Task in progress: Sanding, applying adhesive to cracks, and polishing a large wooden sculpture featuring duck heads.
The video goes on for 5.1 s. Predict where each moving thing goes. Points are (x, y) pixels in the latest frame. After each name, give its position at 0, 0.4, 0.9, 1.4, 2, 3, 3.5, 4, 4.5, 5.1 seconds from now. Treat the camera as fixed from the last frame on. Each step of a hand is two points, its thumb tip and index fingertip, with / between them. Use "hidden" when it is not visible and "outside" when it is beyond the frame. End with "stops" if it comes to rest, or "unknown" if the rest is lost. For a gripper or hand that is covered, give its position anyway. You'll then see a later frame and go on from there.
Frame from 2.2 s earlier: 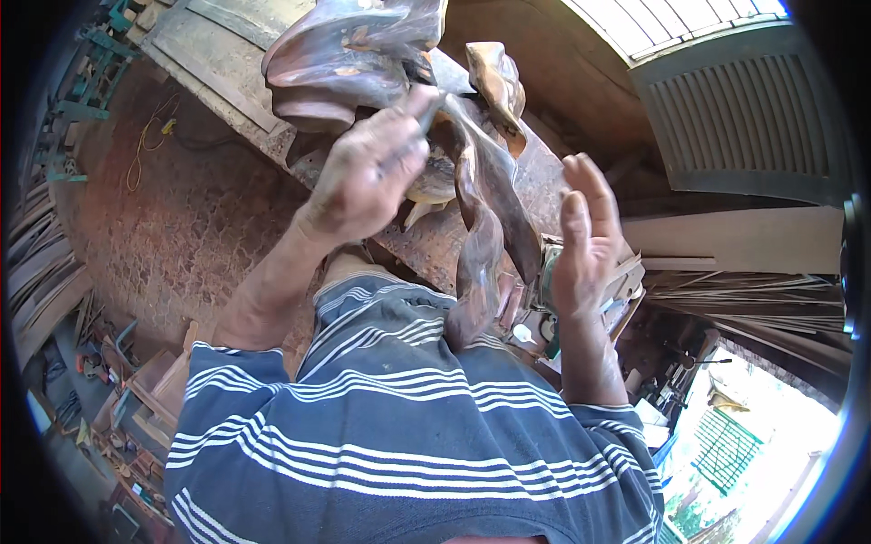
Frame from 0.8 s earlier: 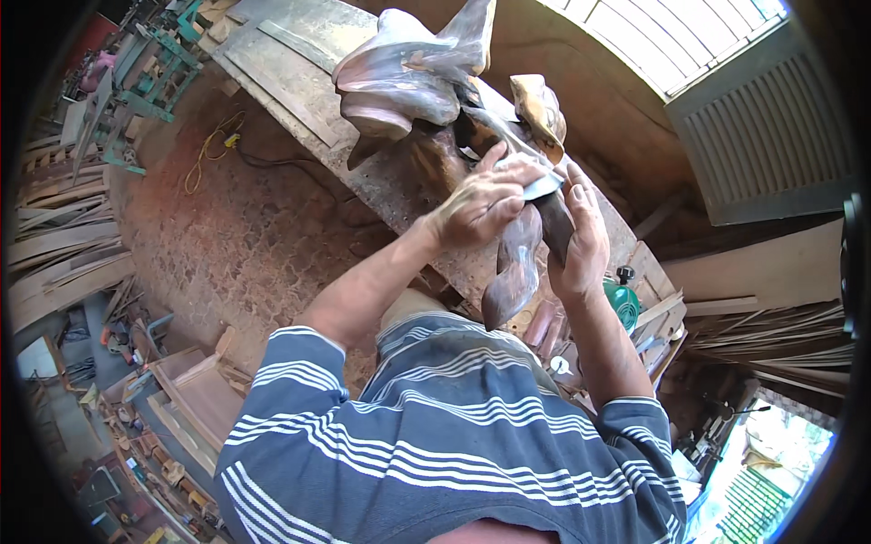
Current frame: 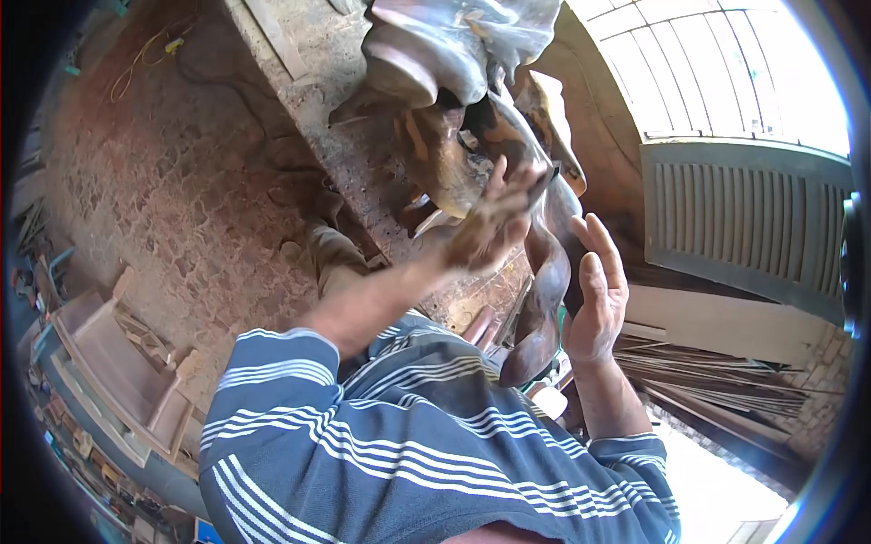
light blue sandpaper sheet: (542, 185) (534, 225) (547, 277) (538, 318) (512, 340) (528, 316) (569, 276) (567, 296) (573, 284) (532, 170)
left hand: (527, 221)/(546, 184) (532, 263)/(533, 206) (511, 331)/(531, 321) (507, 384)/(495, 357) (468, 407)/(474, 389) (487, 366)/(487, 353) (541, 338)/(516, 298) (508, 406)/(566, 327) (527, 383)/(545, 333) (539, 216)/(541, 168)
right hand: (593, 255)/(588, 217) (605, 255)/(595, 216) (605, 267)/(610, 215) (573, 217)/(546, 198) (562, 196)/(541, 178) (554, 183)/(544, 185) (577, 198)/(568, 190) (593, 205)/(561, 183) (577, 199)/(559, 173) (578, 184)/(560, 174)

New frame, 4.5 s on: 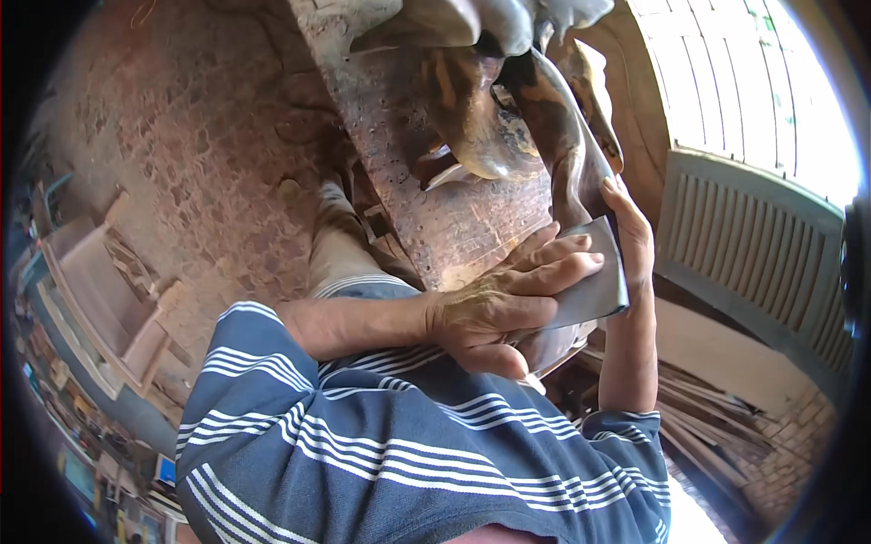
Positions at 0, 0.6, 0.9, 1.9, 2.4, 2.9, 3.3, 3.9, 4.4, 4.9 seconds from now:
light blue sandpaper sheet: (588, 275) (563, 142) (569, 156) (598, 227) (538, 331) (538, 304) (446, 353) (495, 312) (364, 291) (323, 223)
left hand: (518, 376)/(544, 322) (561, 192)/(571, 142) (564, 115)/(552, 99) (569, 263)/(606, 228) (513, 260)/(556, 265) (530, 212)/(570, 256) (435, 344)/(443, 298) (471, 372)/(470, 363) (344, 316)/(341, 313) (297, 179)/(321, 185)
right hand: (606, 183)/(590, 152) (607, 170)/(590, 154) (608, 168)/(584, 158) (609, 155)/(593, 148) (583, 123)/(562, 120) (572, 122)/(572, 107) (569, 128)/(579, 110) (570, 132)/(578, 106) (581, 140)/(578, 119) (380, 266)/(358, 220)

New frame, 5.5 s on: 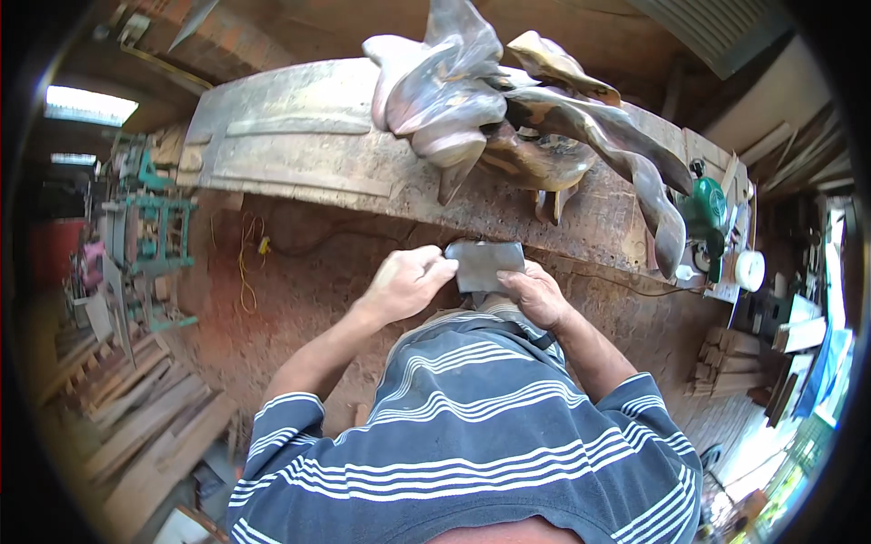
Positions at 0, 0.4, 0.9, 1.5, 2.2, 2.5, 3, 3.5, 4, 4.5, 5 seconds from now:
light blue sandpaper sheet: (486, 265) (475, 175) (445, 178) (512, 237) (553, 158) (513, 177) (454, 208) (591, 136) (543, 170) (560, 141) (510, 178)
left hand: (448, 260)/(441, 268) (379, 45)/(380, 37) (469, 62)/(473, 54) (467, 96)/(457, 75) (453, 94)/(442, 73) (462, 96)/(456, 74) (462, 90)/(459, 73) (462, 85)/(456, 68) (462, 93)/(449, 73) (463, 96)/(452, 74) (471, 99)/(457, 74)
right hand: (500, 274)/(483, 265) (472, 193)/(497, 159) (433, 200)/(457, 173) (492, 253)/(517, 241) (524, 170)/(545, 147) (573, 138)/(573, 130) (436, 226)/(455, 209) (569, 139)/(588, 133) (516, 173)/(539, 159) (540, 153)/(559, 135) (568, 116)/(569, 102)

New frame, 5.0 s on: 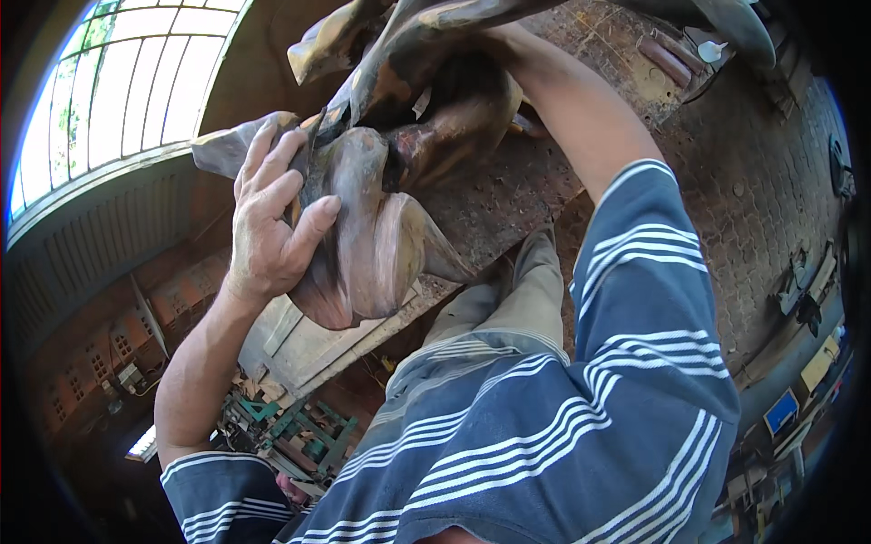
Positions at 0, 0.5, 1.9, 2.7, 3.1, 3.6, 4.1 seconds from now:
light blue sandpaper sheet: (478, 187) (481, 246) (606, 105) stops
small white glue bottle: (710, 52) (710, 52) (710, 50) (704, 243) (635, 179) (534, 124) (521, 122)
left hand: (336, 202)/(298, 191) (338, 189)/(307, 178) (311, 251)/(288, 267) (697, 220)/(671, 214) (607, 157)/(595, 167) (540, 114)/(533, 127) (531, 111)/(526, 121)
right hand: (442, 44)/(424, 31) (499, 254)/(481, 234) (696, 50)/(707, 42) (676, 220)/(662, 195) (570, 48)/(537, 16) (539, 35)/(483, 12) (535, 31)/outside

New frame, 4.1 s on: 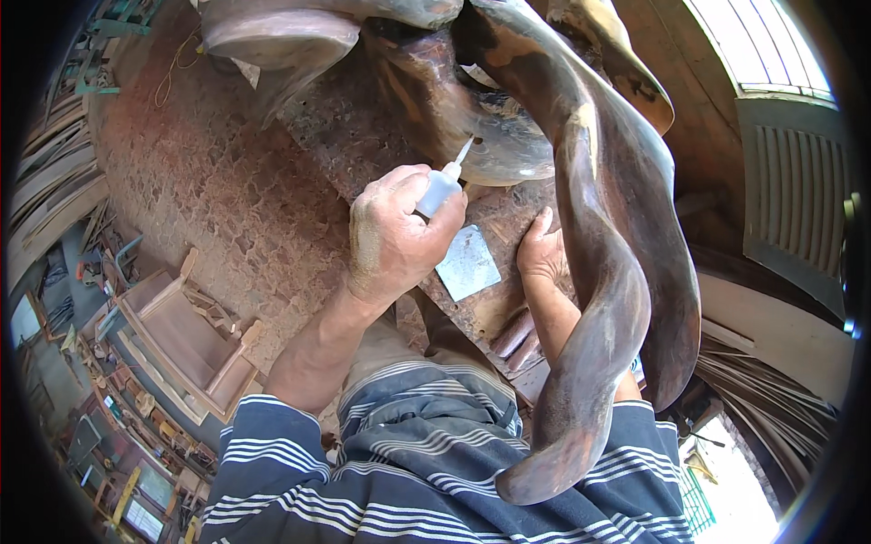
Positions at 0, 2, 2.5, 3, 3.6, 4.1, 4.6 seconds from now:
small white glue bottle: (438, 192) (367, 210) (347, 211) (352, 204) (356, 191) (367, 193) (404, 187)
left hand: (457, 195)/(445, 188) (468, 231)/(455, 220) (461, 231)/(449, 224) (467, 228)/(450, 219) (473, 215)/(456, 201) (455, 213)/(444, 204) (496, 203)/(482, 200)

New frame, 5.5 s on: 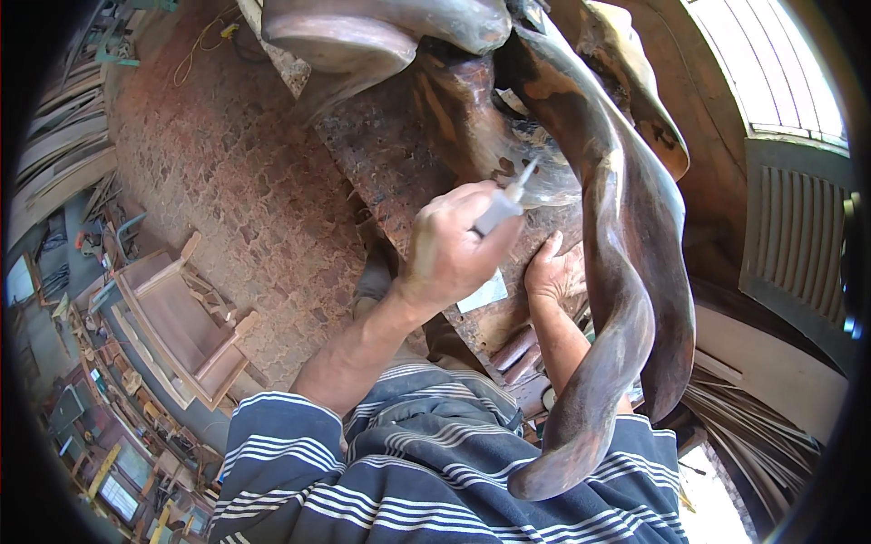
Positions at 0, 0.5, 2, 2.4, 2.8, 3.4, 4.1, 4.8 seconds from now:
small white glue bottle: (498, 211) (446, 152) (446, 366) (479, 338) (544, 285) (552, 289) (552, 283) (549, 236)
left hand: (514, 218)/(498, 218) (462, 157)/(453, 155) (446, 380)/(447, 355) (430, 400)/(428, 383) (530, 396)/(577, 380) (231, 427)/(238, 344) (483, 12)/outside (451, 57)/(486, 28)
right hand: (556, 235)/(592, 238) (559, 263)/(590, 243) (444, 386)/(446, 337) (472, 342)/(479, 318) (534, 280)/(557, 269) (543, 280)/(570, 281) (536, 283)/(571, 274) (533, 238)/(568, 225)

